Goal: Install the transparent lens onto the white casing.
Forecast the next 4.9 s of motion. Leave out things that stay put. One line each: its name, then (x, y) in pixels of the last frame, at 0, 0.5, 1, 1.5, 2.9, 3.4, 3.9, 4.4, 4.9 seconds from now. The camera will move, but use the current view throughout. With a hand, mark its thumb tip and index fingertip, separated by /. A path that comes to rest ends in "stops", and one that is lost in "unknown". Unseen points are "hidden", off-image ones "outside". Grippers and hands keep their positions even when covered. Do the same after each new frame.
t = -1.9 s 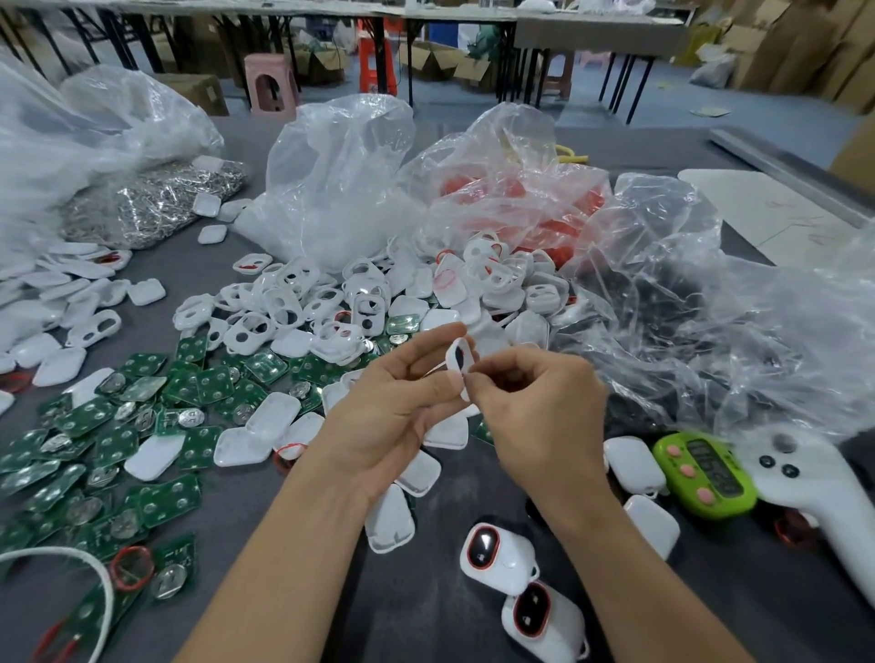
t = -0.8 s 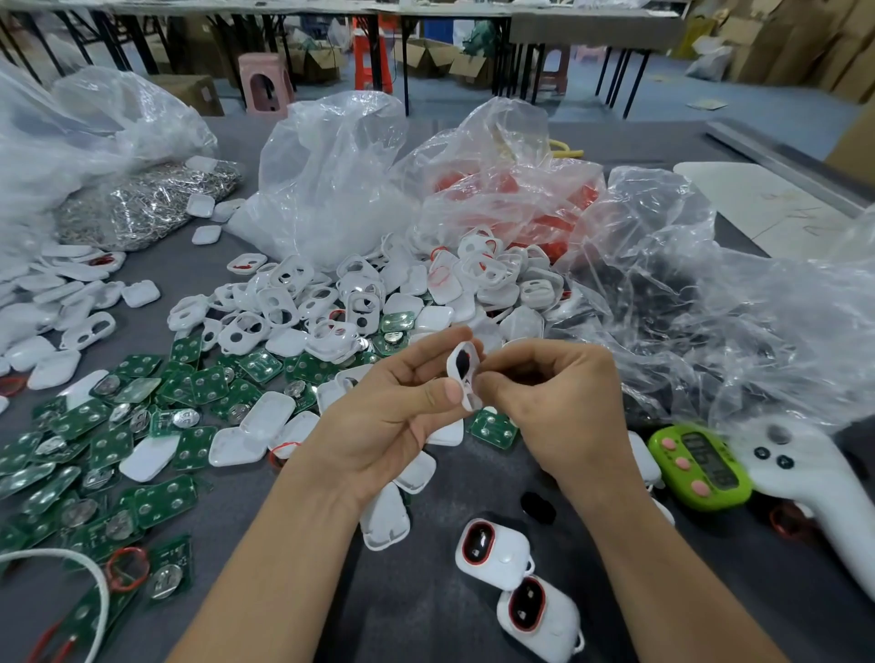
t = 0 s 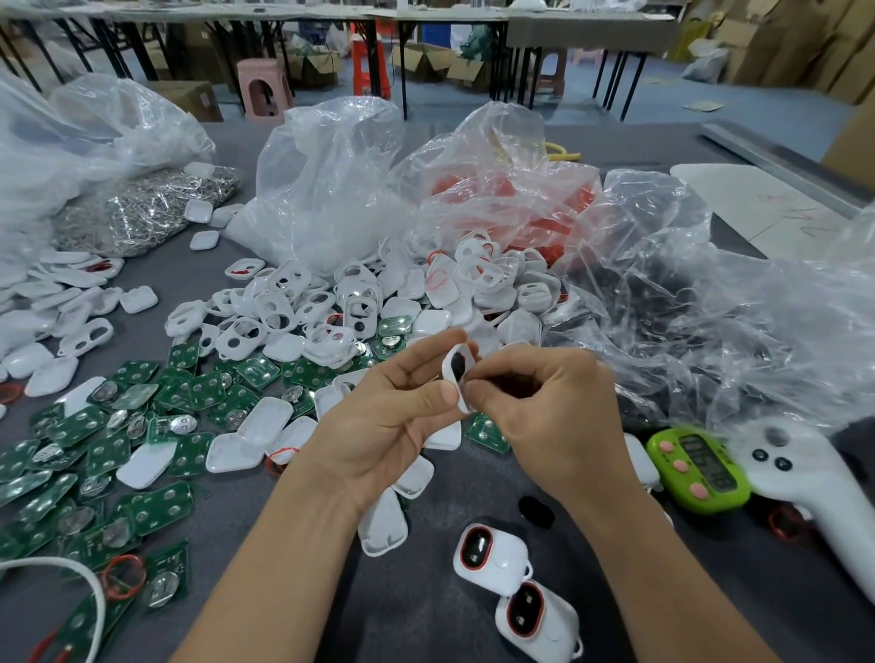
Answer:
white casing with black button: (459, 375) (458, 366) (379, 331) (376, 331) (460, 396) (452, 386) (453, 387) (420, 373) (421, 373)
transparent lens: hidden hidden hidden hidden (454, 376) (449, 373) (453, 371) (418, 361) (421, 359)
green circuit board: (487, 433) (487, 433) (487, 433) (487, 433) (487, 433) (487, 433) (487, 433) (487, 433) (491, 382)
left hand: (464, 400)/(471, 346) (468, 386)/(472, 334) (373, 341)/(386, 298) (370, 341)/(381, 296) (458, 398)/(484, 360) (460, 403)/(479, 358) (454, 390)/(473, 362) (419, 373)/(437, 347) (421, 374)/(435, 342)
right hand: (462, 381)/(459, 373) (456, 372)/(477, 365) (512, 389)/(499, 387) (464, 336)/(468, 340) (452, 366)/(458, 364) (453, 363)/(460, 353) (457, 378)/(472, 371) (469, 436)/(482, 410) (497, 377)/(490, 385)

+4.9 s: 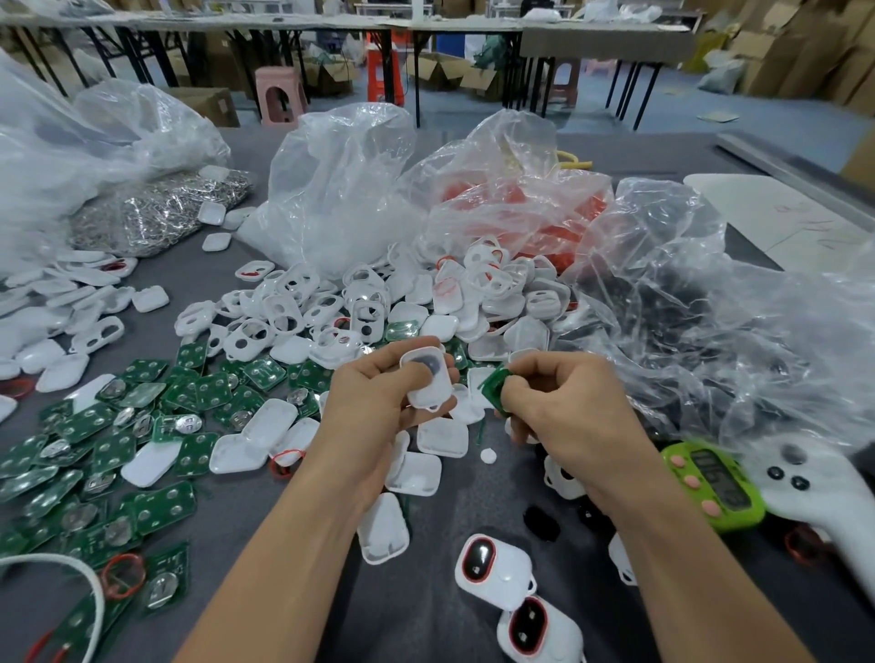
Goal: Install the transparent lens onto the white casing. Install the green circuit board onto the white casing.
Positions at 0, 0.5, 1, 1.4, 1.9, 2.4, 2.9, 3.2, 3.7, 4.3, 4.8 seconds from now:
white casing with black button: (427, 379) (478, 443) (469, 456) (469, 456) (469, 456) (469, 456) (469, 456) (469, 456) (468, 399) (475, 394) (480, 403)
transparent lens: (427, 365) (448, 403) (473, 446) (473, 446) (473, 446) (473, 446) (473, 446) (473, 446) (466, 390) (473, 382) hidden
green circuit board: (496, 390) (512, 376) (505, 388) (490, 398) (482, 404) (485, 384) (506, 390) (510, 378) (524, 364) (507, 369) (482, 400)
left hand: (426, 380)/(441, 348) (490, 434)/(511, 427) (479, 393)/(482, 360) (476, 391)/(484, 400) (470, 389)/(477, 401) (461, 367)/(472, 373) (478, 467)/(494, 378) (459, 502)/(487, 418) (478, 428)/(480, 368) (475, 433)/(486, 362) (476, 440)/(485, 368)
right hand: (503, 385)/(495, 393) (515, 371)/(512, 385) (493, 392)/(492, 394) (483, 401)/(480, 404) (477, 405)/(474, 410) (471, 388)/(471, 389) (502, 384)/(500, 366) (512, 378)/(521, 363) (517, 374)/(528, 354) (514, 358)/(525, 353) (490, 379)/(489, 380)

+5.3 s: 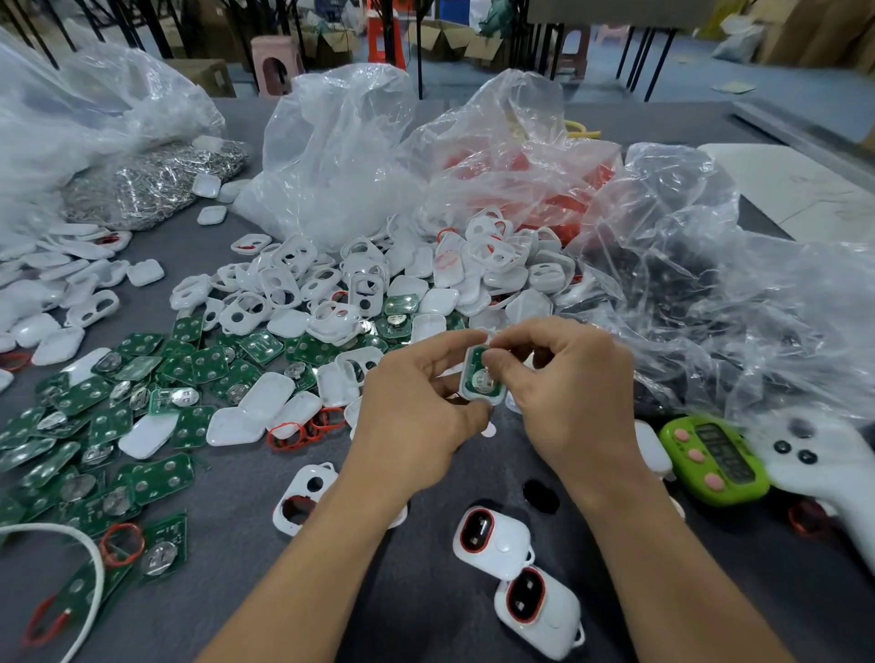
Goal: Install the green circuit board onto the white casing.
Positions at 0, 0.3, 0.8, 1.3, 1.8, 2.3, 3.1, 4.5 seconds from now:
white casing with black button: (483, 375) (484, 373) (480, 375) (484, 380) (485, 384) (478, 378) (471, 365) (411, 335)
green circuit board: (481, 372) (482, 370) (474, 364) (482, 376) (484, 381) (476, 375) (471, 358) (410, 332)
left hand: (479, 412)/(490, 341) (483, 408)/(489, 338) (482, 381)/(484, 339) (476, 366)/(493, 351) (478, 369)/(494, 356) (468, 362)/(484, 350) (458, 359)/(472, 343) (387, 327)/(404, 315)
right hand: (485, 354)/(487, 342) (484, 343)/(491, 329) (481, 340)/(484, 344) (490, 366)/(489, 356) (492, 365)/(487, 353) (478, 355)/(474, 340) (469, 370)/(463, 332) (458, 415)/(454, 380)

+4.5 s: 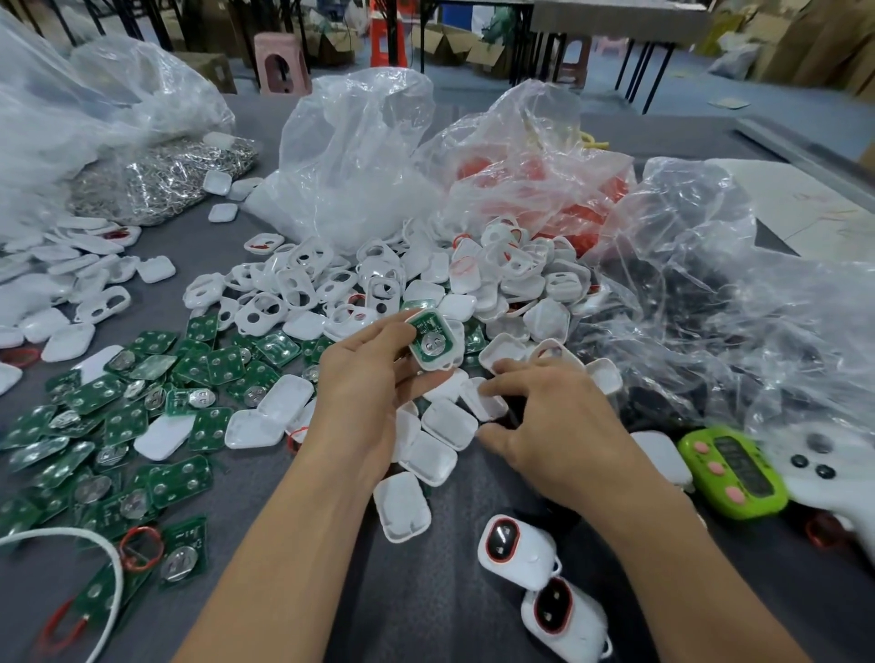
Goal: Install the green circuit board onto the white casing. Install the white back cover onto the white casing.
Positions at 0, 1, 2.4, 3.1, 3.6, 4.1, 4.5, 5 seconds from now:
white casing with black button: (435, 340) (458, 351) (497, 384) (500, 391) (494, 380) (501, 354) (505, 375) (502, 360)
green circuit board: (432, 338) (458, 348) hidden hidden hidden hidden hidden hidden
white back cover: (483, 399) (507, 361) (497, 380) (500, 388) (494, 376) (501, 347) (503, 371) hidden
left hand: (409, 332)/(427, 320) (438, 339)/(459, 329) (484, 374)/(508, 351) (493, 370)/(507, 355) (483, 363)/(496, 346) (510, 361)/(487, 391) (512, 386)/(469, 406) (526, 402)/(493, 389)
right hand: (477, 422)/(473, 387) (522, 357)/(500, 357) (499, 353)/(500, 344) (496, 358)/(507, 362) (496, 377)/(491, 364) (507, 360)/(497, 350) (505, 366)/(494, 356) (492, 364)/(476, 352)

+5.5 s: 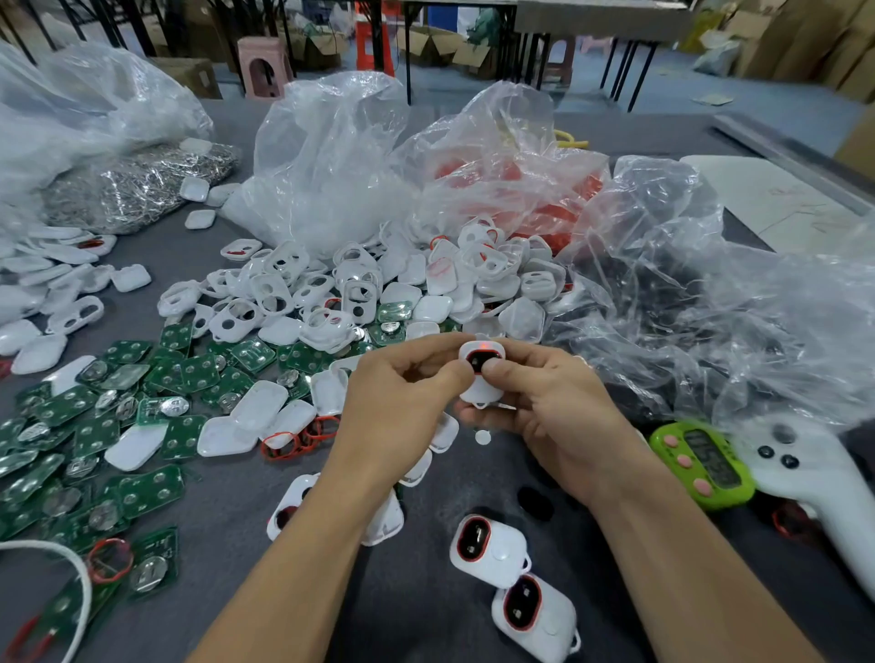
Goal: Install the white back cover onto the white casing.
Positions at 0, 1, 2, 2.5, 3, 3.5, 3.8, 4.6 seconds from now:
white casing with black button: (481, 372) (468, 383) (473, 360) (468, 368) (477, 374) (476, 373) (476, 373) (465, 382)
left hand: (465, 368)/(486, 338) (462, 381)/(478, 348) (463, 368)/(470, 356) (460, 358)/(462, 344) (457, 364)/(472, 351) (465, 372)/(472, 355) (469, 375)/(475, 355) (476, 362)/(464, 372)
right hand: (480, 368)/(457, 358) (476, 402)/(444, 376) (481, 359)/(484, 344) (479, 365)/(478, 346) (479, 367)/(464, 361) (480, 377)/(459, 366) (476, 378)/(460, 374) (473, 390)/(449, 376)

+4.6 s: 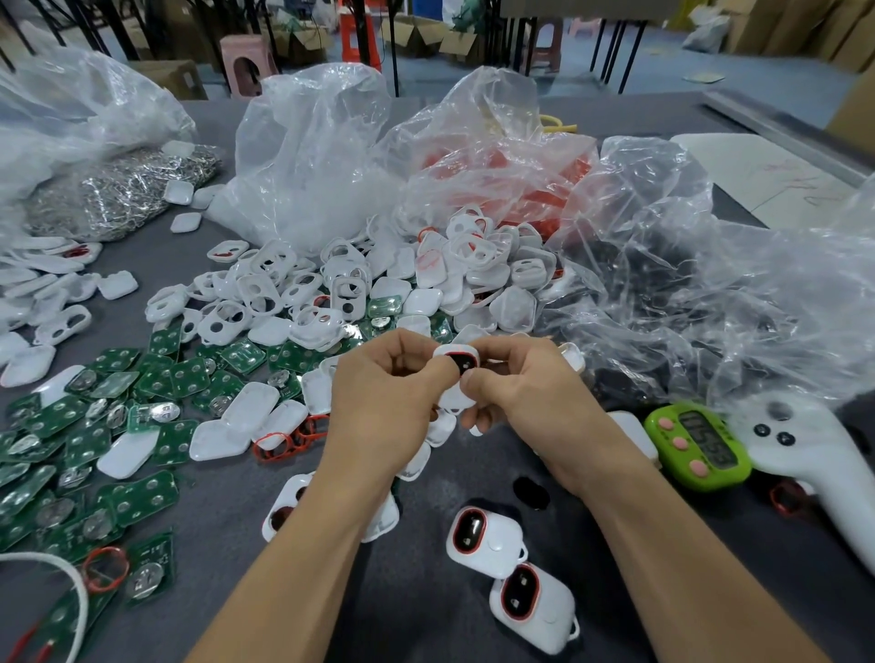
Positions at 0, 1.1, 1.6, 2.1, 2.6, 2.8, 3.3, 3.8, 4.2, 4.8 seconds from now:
white casing with black button: (457, 375) (464, 369) (463, 371) (462, 370) (466, 367) (462, 361) (460, 360) (450, 354) (448, 354) (451, 341)
white back cover: hidden hidden hidden hidden hidden hidden (460, 353) (450, 348) (447, 351) (450, 337)
left hand: (466, 354)/(455, 364) (451, 377)/(463, 351) (453, 368)/(464, 351) (461, 360)/(465, 349) (456, 377)/(471, 349) (455, 369)/(461, 340) (459, 363)/(461, 331) (458, 345)/(459, 329) (459, 358)/(447, 358) (459, 343)/(456, 328)
right hand: (465, 382)/(441, 369) (469, 370)/(445, 362) (469, 382)/(446, 364) (470, 384)/(444, 365) (460, 386)/(449, 368) (466, 378)/(457, 350) (462, 379)/(448, 347) (461, 359)/(466, 348) (462, 362)/(471, 355) (465, 351)/(471, 335)

